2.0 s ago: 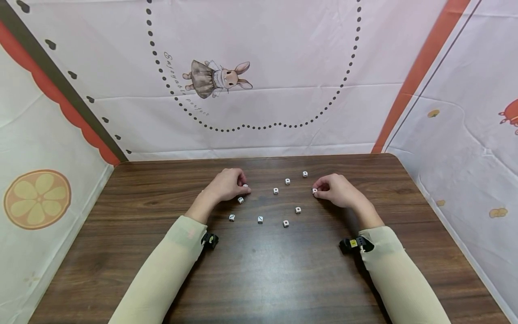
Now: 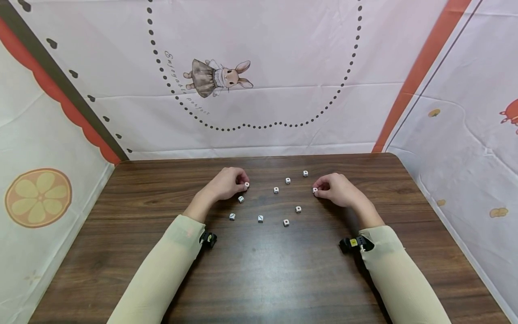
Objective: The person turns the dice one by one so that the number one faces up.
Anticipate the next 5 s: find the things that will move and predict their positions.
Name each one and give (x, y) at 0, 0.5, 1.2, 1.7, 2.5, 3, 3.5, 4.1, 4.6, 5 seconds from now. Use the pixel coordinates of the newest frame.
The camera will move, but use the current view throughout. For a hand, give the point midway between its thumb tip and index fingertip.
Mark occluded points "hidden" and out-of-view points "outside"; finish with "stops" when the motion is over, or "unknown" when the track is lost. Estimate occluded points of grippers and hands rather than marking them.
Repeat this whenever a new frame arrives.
left hand: (243, 186) (243, 186) (242, 187) (242, 184) (231, 190) (227, 202) (225, 211) (228, 216) stops

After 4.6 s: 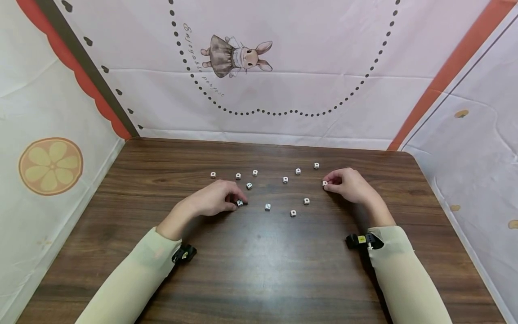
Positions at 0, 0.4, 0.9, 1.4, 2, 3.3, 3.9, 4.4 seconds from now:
left hand: (237, 206) (237, 205) (234, 199) stops

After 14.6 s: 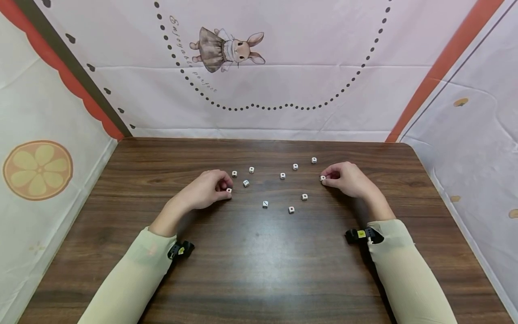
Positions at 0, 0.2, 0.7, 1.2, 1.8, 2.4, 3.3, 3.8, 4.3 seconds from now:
left hand: (227, 191) (228, 190) (230, 187) (237, 183) (245, 182) (246, 188) (243, 188) stops

